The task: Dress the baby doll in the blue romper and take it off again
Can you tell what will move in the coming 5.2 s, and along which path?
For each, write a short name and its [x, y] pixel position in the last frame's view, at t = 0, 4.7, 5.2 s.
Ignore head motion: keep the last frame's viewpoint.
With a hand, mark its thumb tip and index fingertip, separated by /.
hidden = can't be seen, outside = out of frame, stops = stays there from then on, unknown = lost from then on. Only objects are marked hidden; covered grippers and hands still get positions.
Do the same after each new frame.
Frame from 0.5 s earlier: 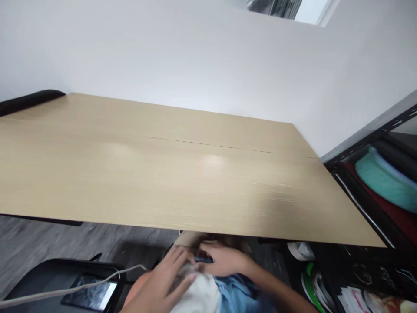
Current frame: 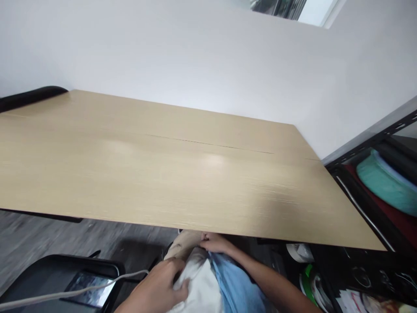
baby doll in white outfit: [199, 287] [219, 201] [214, 181]
blue romper: [235, 285] [243, 254] [243, 254]
right hand: [201, 246]/[204, 245] [248, 196]/[242, 192] [232, 161]/[227, 164]

